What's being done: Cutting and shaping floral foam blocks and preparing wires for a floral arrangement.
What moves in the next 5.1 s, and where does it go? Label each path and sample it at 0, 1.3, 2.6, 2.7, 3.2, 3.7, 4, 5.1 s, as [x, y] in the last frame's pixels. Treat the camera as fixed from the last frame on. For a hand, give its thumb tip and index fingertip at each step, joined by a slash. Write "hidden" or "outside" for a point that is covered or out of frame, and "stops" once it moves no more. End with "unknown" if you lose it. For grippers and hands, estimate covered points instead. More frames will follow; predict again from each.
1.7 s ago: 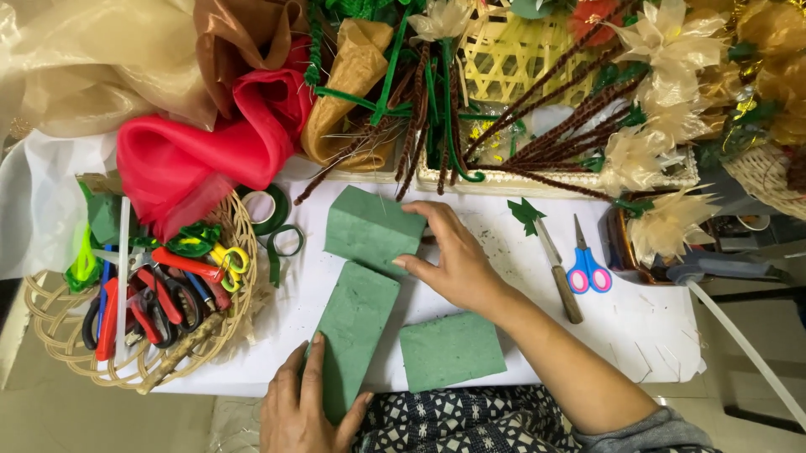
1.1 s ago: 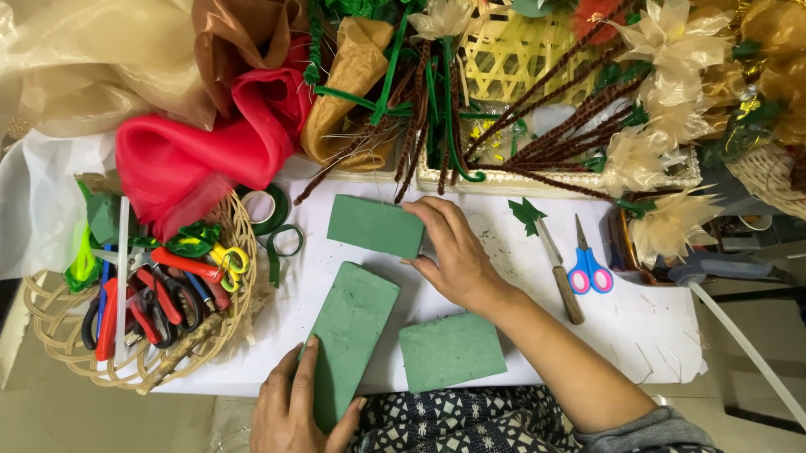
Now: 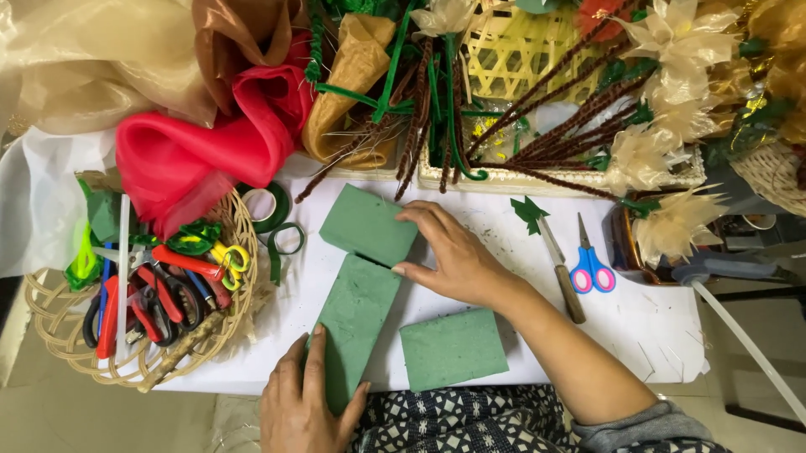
long green foam block: [350, 337] [343, 352] stops
left hand: [364, 383]/[319, 328] [363, 306]/[352, 251] [368, 291]/[363, 239] [369, 292]/[362, 238] [359, 280]/[343, 232] [382, 190]/[378, 164] [407, 207]/[408, 173] [163, 296]/[132, 292]
right hand: [396, 267]/[396, 218] [410, 271]/[411, 218] [402, 254]/[397, 216] [403, 255]/[397, 217] [472, 232]/[456, 218] [510, 268]/[505, 251] [557, 281]/[556, 264] [546, 285]/[541, 265]

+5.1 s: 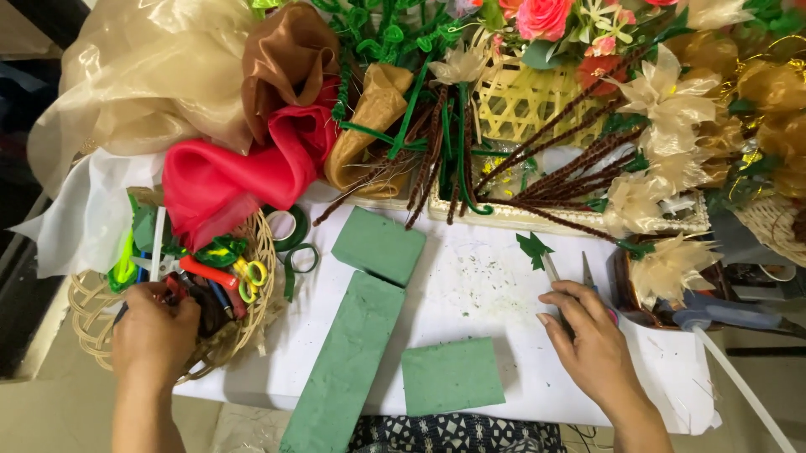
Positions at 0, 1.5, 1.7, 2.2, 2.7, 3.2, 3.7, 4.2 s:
orange-handled snips: [167, 267] [167, 267] [167, 267] [180, 265] [126, 255] [118, 231] [153, 220] [412, 294]
red-handled pliers: [176, 294] [193, 323] [210, 299] stops
left hand: [186, 303]/[160, 298] [173, 351]/[170, 323] [214, 344]/[195, 318] [246, 304]/[234, 270] [29, 256]/[38, 248] outside outside [381, 404]/[404, 389]
right hand: [547, 319]/[543, 300] [524, 317]/[520, 296] [521, 318]/[516, 298] [515, 325]/[508, 305] [511, 324]/[505, 306] [513, 325]/[505, 306] [478, 328]/[469, 309] [465, 373]/[438, 261]

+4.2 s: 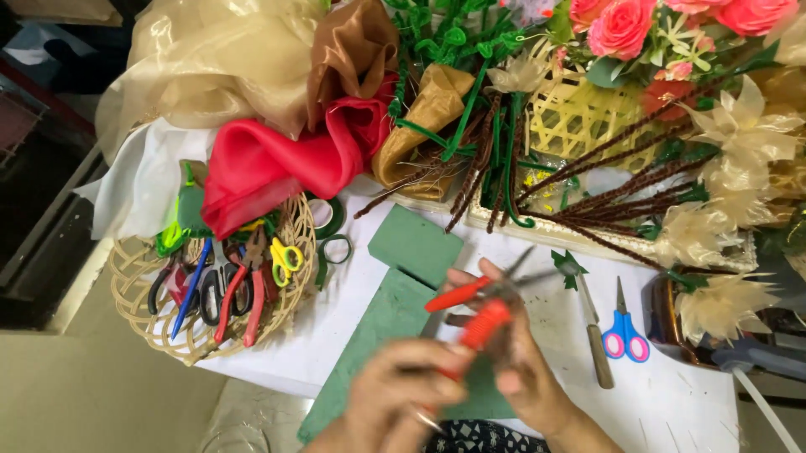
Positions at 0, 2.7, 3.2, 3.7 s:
orange-handled snips: [494, 299] [559, 293] [561, 290] [558, 285]
right hand: [515, 383]/[483, 266] [533, 307]/[524, 264] [533, 305]/[523, 262] [530, 300]/[516, 260]

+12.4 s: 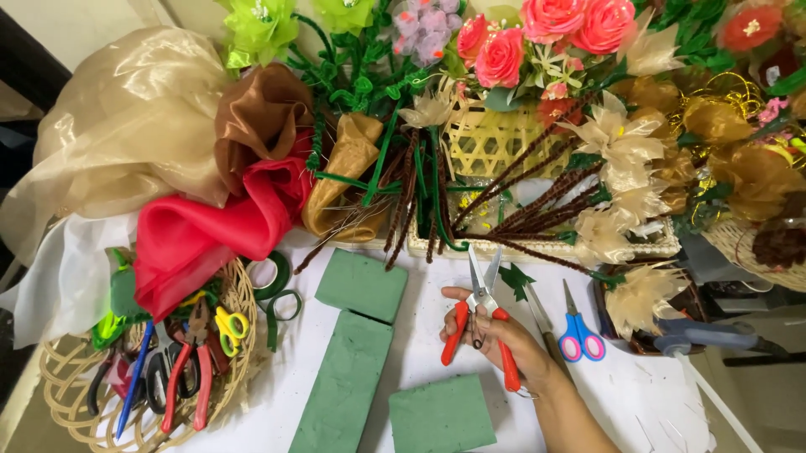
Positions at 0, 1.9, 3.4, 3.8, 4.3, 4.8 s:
translucent glue stick: hidden [134, 385] [195, 332] [196, 343] stops
left hand: [69, 431]/[59, 423] outside/[69, 443] [205, 353]/[195, 326] [364, 301]/[367, 280] [363, 255]/[345, 214] [349, 215]/[341, 206]

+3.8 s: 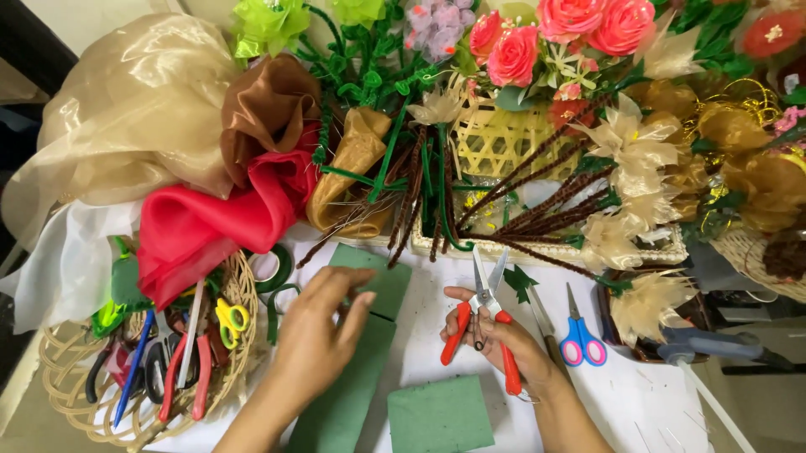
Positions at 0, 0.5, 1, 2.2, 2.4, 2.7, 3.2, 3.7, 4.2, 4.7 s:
orange-handled snips: [482, 303] [482, 302] [482, 303] [424, 213] [427, 212] [423, 226] [401, 225] [403, 257] [400, 265] [391, 251]
thin floral wire: hidden hidden hidden [327, 191] [318, 201] [308, 222] [290, 229] [281, 221] [317, 181] [328, 180]
left hand: [364, 295]/[367, 274] [364, 249]/[347, 207] [351, 208]/[343, 198] [347, 194]/[347, 202] [342, 204]/[347, 212] [330, 218]/[333, 220] [313, 230]/[325, 233] [299, 218]/[330, 220] [327, 180]/[347, 184] [336, 186]/[358, 189]
right hand: [476, 317]/[447, 293] [477, 320]/[447, 293] [478, 320]/[447, 293] [408, 241]/[399, 204] [411, 242]/[402, 202] [408, 256]/[394, 213] [390, 255]/[374, 213] [390, 285]/[369, 247] [396, 285]/[369, 271] [385, 273]/[364, 262]

